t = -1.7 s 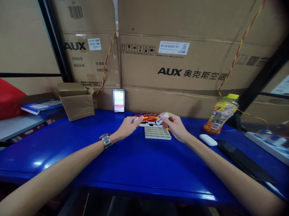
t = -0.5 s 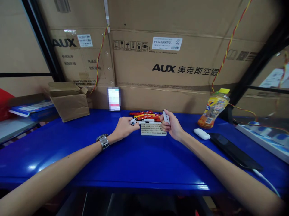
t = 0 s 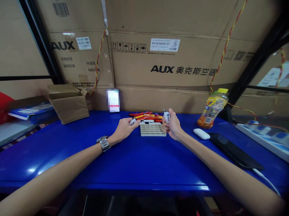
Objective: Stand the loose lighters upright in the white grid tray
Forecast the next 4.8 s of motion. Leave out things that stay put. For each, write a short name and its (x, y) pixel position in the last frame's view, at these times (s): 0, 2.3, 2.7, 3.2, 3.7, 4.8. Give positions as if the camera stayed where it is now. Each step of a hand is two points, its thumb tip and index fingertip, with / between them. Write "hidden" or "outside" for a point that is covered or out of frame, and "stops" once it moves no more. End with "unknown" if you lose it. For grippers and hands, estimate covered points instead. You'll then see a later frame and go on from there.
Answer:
white lighter: (167, 117) (145, 123) stops
white lighter: (133, 121) (145, 119) stops
white lighter: (142, 123) (138, 124) (137, 125) (129, 115) (129, 112) (130, 115)
white lighter: hidden (152, 122) (151, 122) (155, 118) (162, 113) (163, 117)
left hand: (139, 121)/(134, 127) (137, 126)/(136, 123) (136, 127)/(134, 126) (133, 117)/(133, 116) (134, 110)/(135, 111) (137, 115)/(131, 119)
right hand: (169, 107)/(165, 119) (154, 123)/(156, 122) (154, 124)/(156, 122) (156, 119)/(156, 120) (158, 114)/(159, 113) (164, 108)/(160, 116)

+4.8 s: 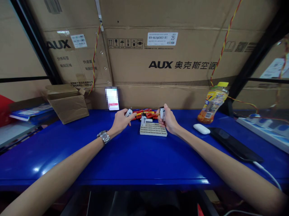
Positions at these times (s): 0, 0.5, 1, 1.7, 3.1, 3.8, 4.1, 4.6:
white lighter: (129, 113) (138, 116) (142, 121) hidden hidden hidden hidden hidden
white lighter: (163, 113) (154, 121) (148, 123) (144, 123) (145, 124) (145, 124) (145, 124) hidden
white lighter: (149, 120) hidden hidden hidden (154, 117) (166, 113) (162, 115) (146, 125)
left hand: (136, 113)/(130, 117) (143, 115)/(138, 118) (144, 121)/(144, 119) (139, 120)/(144, 118) (136, 126)/(138, 126) (145, 136)/(139, 137) (143, 135)/(138, 137) (137, 129)/(132, 131)
right hand: (163, 104)/(159, 113) (151, 114)/(151, 117) (148, 118)/(149, 118) (145, 120)/(146, 118) (153, 118)/(151, 118) (168, 104)/(166, 115) (160, 107)/(159, 116) (146, 123)/(146, 122)

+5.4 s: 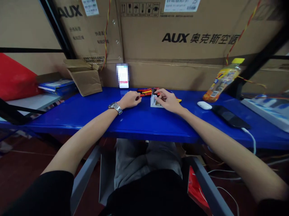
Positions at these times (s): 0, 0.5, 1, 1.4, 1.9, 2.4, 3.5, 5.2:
yellow lighter: (137, 94) (137, 94) (137, 94) (137, 94) (137, 94) (137, 94) (136, 94) (134, 88)
yellow lighter: (179, 100) (179, 100) (179, 100) (179, 100) (179, 100) (179, 100) (173, 99) (179, 92)
left hand: (141, 98)/(138, 101) (139, 100)/(137, 102) (138, 99)/(135, 101) (137, 101)/(134, 103) (137, 101)/(134, 104) (139, 103)/(136, 106) (136, 98)/(135, 100) (140, 86)/(139, 89)
right hand: (156, 99)/(155, 95) (156, 101)/(155, 95) (157, 103)/(154, 93) (158, 104)/(155, 92) (159, 104)/(156, 92) (156, 104)/(154, 93) (176, 96)/(176, 97) (179, 87)/(182, 89)

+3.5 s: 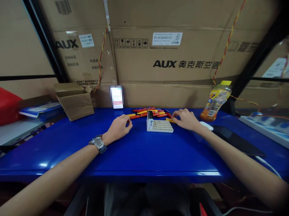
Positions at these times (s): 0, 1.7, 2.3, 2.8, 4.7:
yellow lighter: (131, 116) (128, 110) (128, 114) (130, 114) (160, 113)
yellow lighter: (171, 120) (177, 114) (182, 116) (183, 116) (160, 118)
left hand: (131, 122)/(130, 124) (134, 109)/(133, 112) (134, 113)/(128, 118) (134, 115)/(128, 118) (156, 113)/(154, 113)
right hand: (173, 117)/(173, 117) (175, 109)/(179, 111) (181, 107)/(178, 114) (184, 108)/(182, 117) (162, 115)/(158, 113)

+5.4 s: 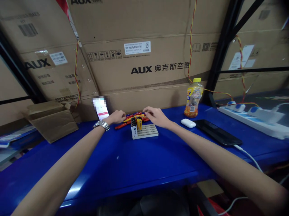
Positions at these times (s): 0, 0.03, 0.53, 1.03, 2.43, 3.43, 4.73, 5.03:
yellow lighter: (127, 119) (127, 119) (127, 118) hidden (118, 124) (123, 123) (140, 130) (140, 129)
yellow lighter: (141, 116) (141, 116) (141, 115) (135, 113) (152, 112) (140, 126) hidden hidden
right hand: (145, 113)/(142, 113) (145, 113)/(142, 113) (140, 116)/(141, 115) (138, 113)/(139, 114) (153, 107)/(151, 115) (140, 121)/(141, 121) (143, 121)/(143, 124) (150, 111)/(148, 114)

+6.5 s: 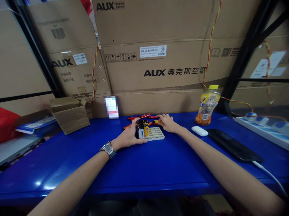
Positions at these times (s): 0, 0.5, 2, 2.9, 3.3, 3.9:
yellow lighter: (158, 122) (163, 114) (150, 126) (146, 132) stops
red lighter: (127, 127) hidden hidden (130, 126) (127, 122) (126, 119)
red lighter: hidden (159, 123) (159, 123) (159, 123) (167, 122) (160, 117)
left hand: (147, 142)/(141, 118) (146, 140)/(140, 117) (145, 142)/(139, 117) (130, 127)/(127, 128) (129, 123)/(127, 122) (129, 118)/(129, 119)
right hand: (158, 122)/(157, 120) (161, 110)/(161, 114) (149, 121)/(149, 122) (170, 109)/(174, 117) (168, 116)/(166, 114) (160, 120)/(159, 117)

